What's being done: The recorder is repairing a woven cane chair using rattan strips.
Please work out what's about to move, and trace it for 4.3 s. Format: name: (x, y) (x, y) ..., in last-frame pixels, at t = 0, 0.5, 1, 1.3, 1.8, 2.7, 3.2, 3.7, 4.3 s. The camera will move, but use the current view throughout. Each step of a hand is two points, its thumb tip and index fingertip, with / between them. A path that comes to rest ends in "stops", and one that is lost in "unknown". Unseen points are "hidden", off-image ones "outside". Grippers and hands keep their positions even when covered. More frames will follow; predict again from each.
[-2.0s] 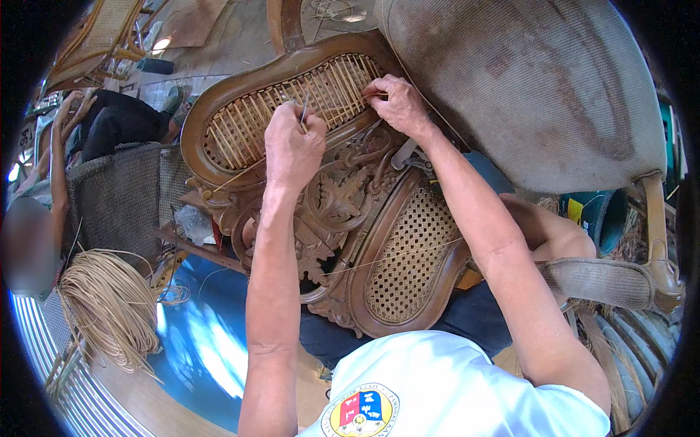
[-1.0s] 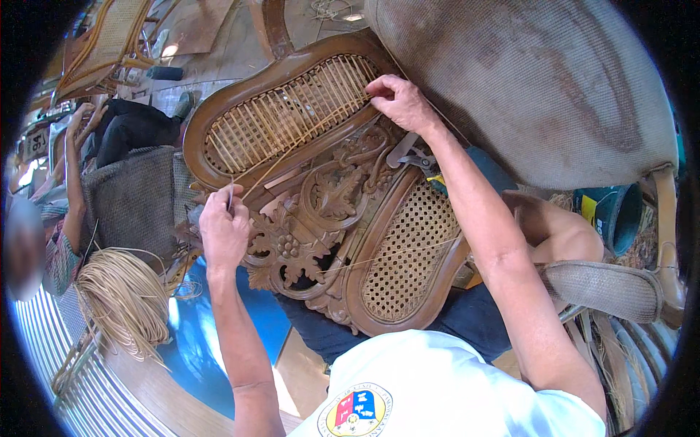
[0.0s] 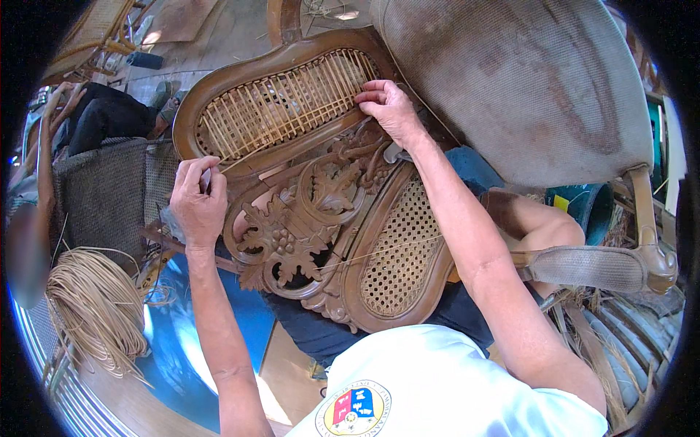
small metal knife blade: (206, 180) (205, 180) (203, 179) (202, 182) (202, 182) (200, 183) (226, 229) (313, 166) (413, 99)
long thin rattan strip: (289, 133) (289, 133) (290, 132) (292, 133) (286, 135) (286, 136) (316, 132) (356, 111) (344, 111)
left hand: (214, 170)/(214, 161) (214, 169)/(214, 162) (213, 171)/(213, 163) (212, 172)/(214, 164) (212, 172)/(213, 164) (212, 172)/(213, 164) (250, 216)/(248, 210) (245, 175)/(286, 137) (307, 121)/(296, 117)
right hand: (362, 106)/(364, 88) (365, 101)/(367, 85) (364, 103)/(364, 89) (364, 102)/(364, 90) (362, 104)/(361, 92) (356, 100)/(357, 93) (337, 163)/(334, 135) (333, 212)/(307, 179) (393, 93)/(391, 91)

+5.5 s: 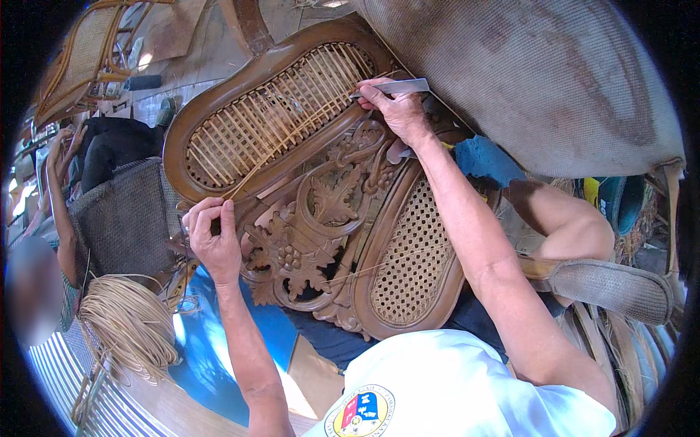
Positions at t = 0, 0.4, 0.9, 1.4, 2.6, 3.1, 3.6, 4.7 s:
small metal knife blade: (394, 87) (390, 88) (379, 84) (378, 87) (388, 62) (385, 72) (392, 69) (388, 60)
right hand: (363, 88)/(360, 87) (360, 91)/(359, 91) (353, 96)/(348, 90) (355, 97)/(354, 94) (363, 79)/(358, 76) (358, 91)/(352, 88) (365, 83)/(358, 81) (363, 72)/(357, 68)

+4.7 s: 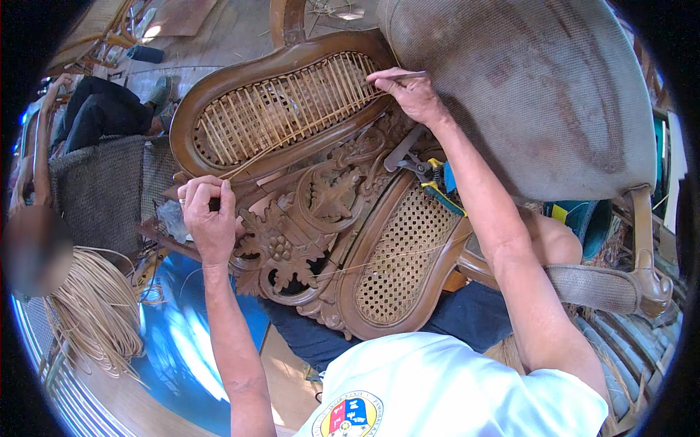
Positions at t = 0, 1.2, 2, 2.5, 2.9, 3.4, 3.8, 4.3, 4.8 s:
small metal knife blade: (400, 76) (392, 88) (389, 82) (359, 78) (270, 205) (277, 221) (277, 221) (294, 213) (313, 128)
long thin rattan strip: (295, 133) (290, 136) (290, 129) (278, 154) (275, 149) (296, 147) (289, 148) (294, 170) (365, 110)
left hand: (226, 182)/(222, 195) (226, 180)/(221, 195) (224, 176)/(219, 189) (232, 188)/(227, 200) (250, 187)/(246, 197) (261, 196)/(254, 203) (257, 199)/(251, 206) (282, 183)/(277, 180) (331, 116)/(352, 132)
right hand: (376, 83)/(370, 79) (366, 96)/(360, 92) (364, 87)/(358, 86) (364, 101)/(365, 108) (274, 203)/(271, 198) unknown

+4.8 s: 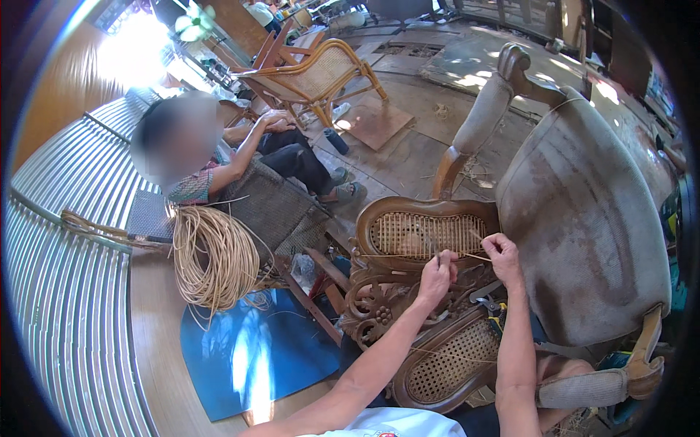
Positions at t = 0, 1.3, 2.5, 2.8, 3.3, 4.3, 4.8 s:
small metal knife blade: (437, 255) (446, 232) (447, 224) (447, 221) (447, 221) (445, 218) (445, 227)
long thin rattan strip: (470, 255) (480, 237) (453, 249) stops
left hand: (451, 251)/(459, 267) (450, 231)/(451, 232) (448, 235)/(436, 235) (447, 235)/(441, 240) (448, 236)/(442, 240) (446, 236)/(437, 230) (446, 237)/(443, 232)
right hand: (486, 243)/(487, 246) (494, 247)/(495, 248) (463, 247)/(465, 247) (462, 248)/(464, 247) (462, 246)/(463, 245) stops

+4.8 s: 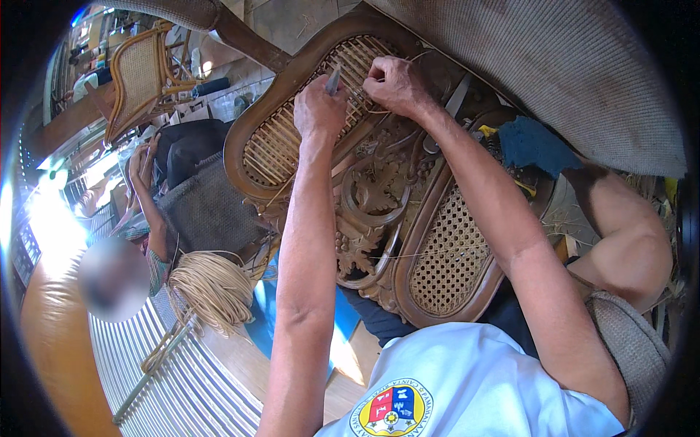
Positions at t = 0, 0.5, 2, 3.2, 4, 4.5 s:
small metal knife blade: (332, 82) (335, 82) (324, 82) (332, 93) (312, 140) hidden
long thin rattan strip: (357, 99) (359, 100) (353, 93) (351, 93) (340, 90) (350, 114)
left hand: (344, 91)/(336, 89) (344, 90)/(336, 87) (340, 99)/(333, 107) (339, 102)/(333, 99) (329, 138)/(326, 145) (321, 146)/(320, 150)
right hand: (367, 81)/(374, 79) (366, 83)/(375, 82) (365, 90)/(370, 83) (360, 91)/(361, 84) (354, 96)/(374, 84) (373, 90)/(369, 86)

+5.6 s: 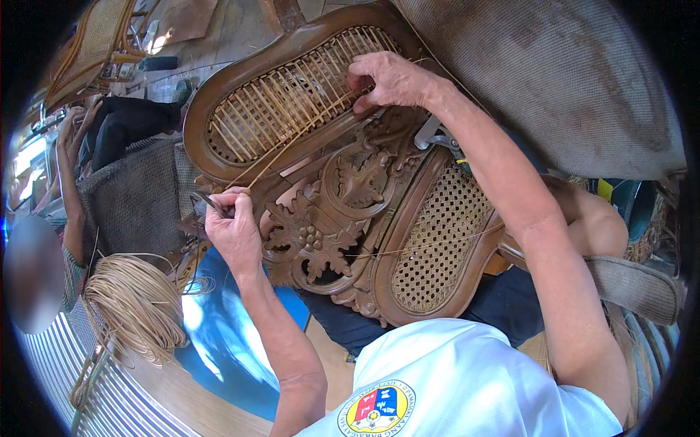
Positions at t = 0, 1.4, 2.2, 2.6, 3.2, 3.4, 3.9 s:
small metal knife blade: (213, 204) (302, 67) (313, 59) (300, 60) (296, 65) (305, 63) (298, 60)
long thin rattan strip: (301, 133) (352, 78) (346, 84) (337, 85) stops
left hand: (242, 192)/(242, 200) (326, 80)/(320, 85) (325, 85)/(311, 91) (320, 85)/(303, 88) (320, 77)/(310, 82) (317, 82)/(301, 92) (311, 85)/(298, 85)
right hand: (360, 107)/(358, 85) (382, 80)/(374, 78) (361, 79)/(361, 75) (360, 78)/(361, 78) (351, 85)/(356, 84) (354, 87)/(357, 87) (354, 91)/(354, 87)

